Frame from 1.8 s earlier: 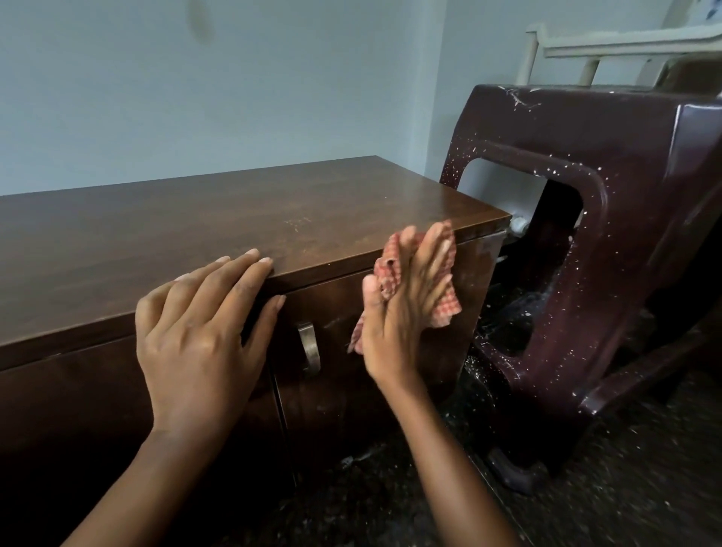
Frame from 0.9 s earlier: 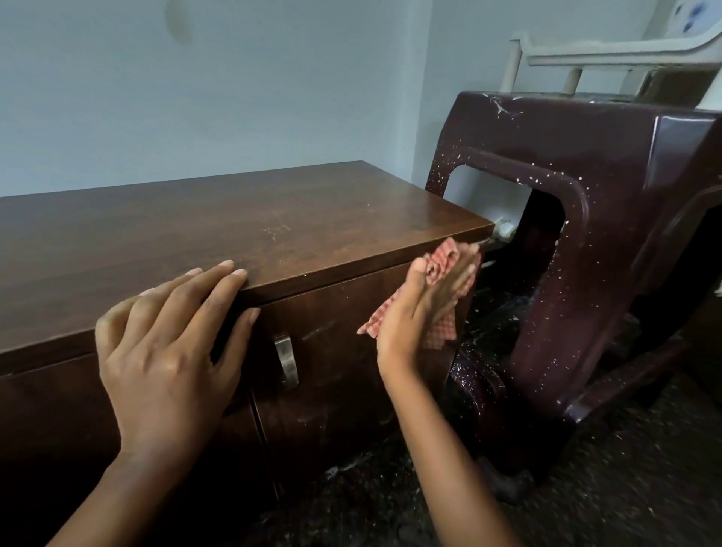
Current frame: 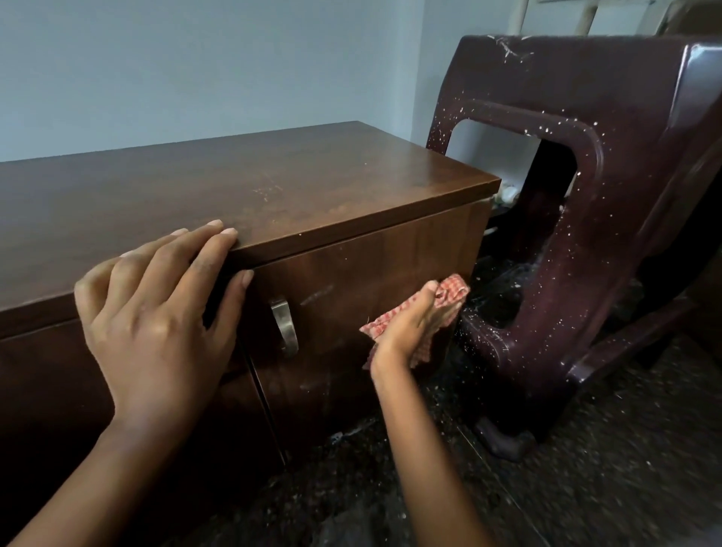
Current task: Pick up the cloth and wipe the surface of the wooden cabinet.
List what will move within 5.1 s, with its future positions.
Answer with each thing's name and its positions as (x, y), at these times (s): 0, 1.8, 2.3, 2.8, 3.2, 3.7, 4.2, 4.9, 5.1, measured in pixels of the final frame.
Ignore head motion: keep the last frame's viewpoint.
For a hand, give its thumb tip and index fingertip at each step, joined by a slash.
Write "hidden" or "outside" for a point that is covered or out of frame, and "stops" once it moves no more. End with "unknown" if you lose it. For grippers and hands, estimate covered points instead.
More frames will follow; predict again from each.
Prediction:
red checkered cloth: (417, 318) (402, 354) (416, 357) (429, 359) (409, 381) (399, 383) (389, 388) (358, 428) (288, 477)
right hand: (431, 273)/(443, 286) (417, 317)/(417, 322) unknown

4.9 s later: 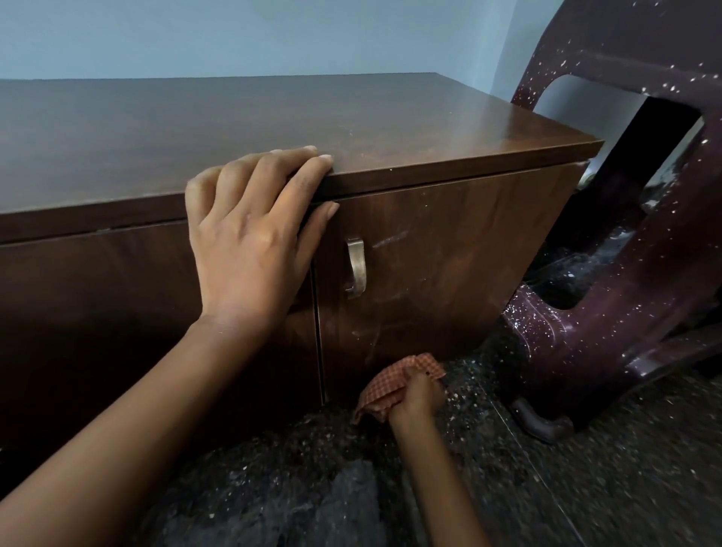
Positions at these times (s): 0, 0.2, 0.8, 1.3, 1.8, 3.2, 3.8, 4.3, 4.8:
red checkered cloth: (395, 385) (326, 417) (325, 415) (338, 400) (326, 397) (348, 362) (371, 335) (381, 306) (392, 271)
right hand: (396, 372)/(403, 363) (332, 401)/(337, 385) (330, 399)/(331, 388) (342, 376)/(349, 367) (332, 368)/(344, 355) (345, 365)/(344, 350) (380, 312)/(382, 298) (384, 294)/(383, 277) (402, 267)/(393, 246)

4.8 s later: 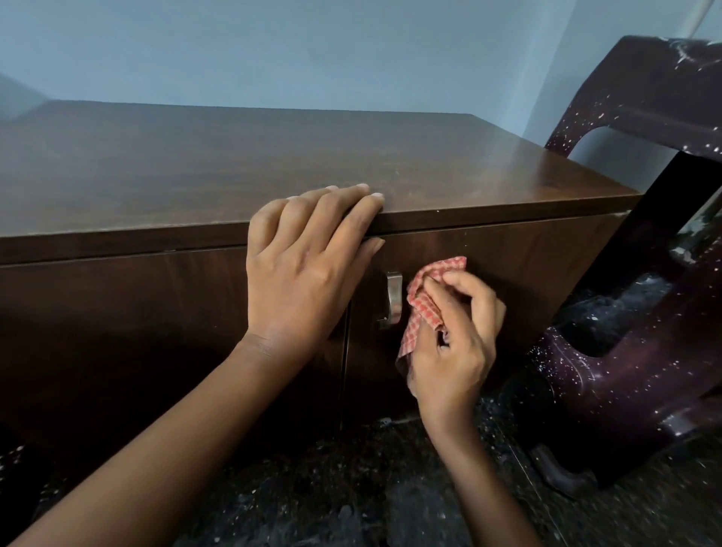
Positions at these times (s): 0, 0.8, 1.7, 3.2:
red checkered cloth: (426, 307) (473, 279) (401, 312) (528, 294)
left hand: (370, 224)/(364, 187) (369, 220)/(363, 186) (352, 227)/(363, 190) (355, 226)/(365, 189)
right hand: (436, 303)/(429, 282) (493, 272)/(494, 234) (403, 319)/(393, 291) (557, 272)/(559, 250)

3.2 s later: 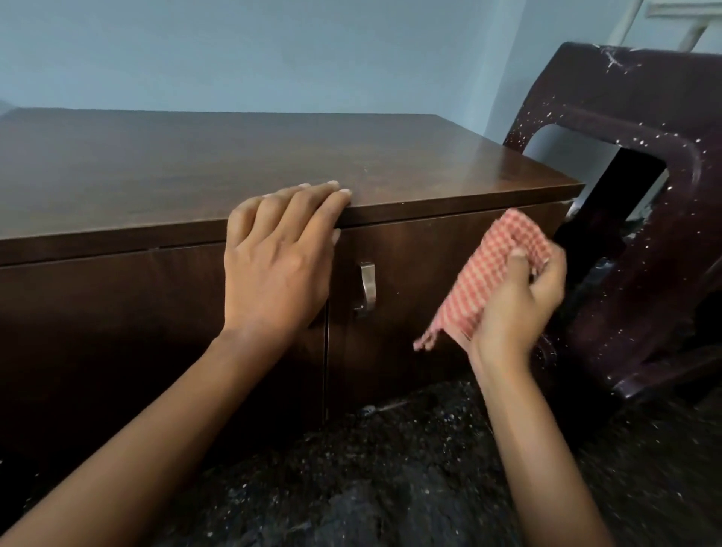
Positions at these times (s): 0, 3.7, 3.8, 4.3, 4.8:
red checkered cloth: (487, 276) hidden hidden (270, 468) (227, 495)

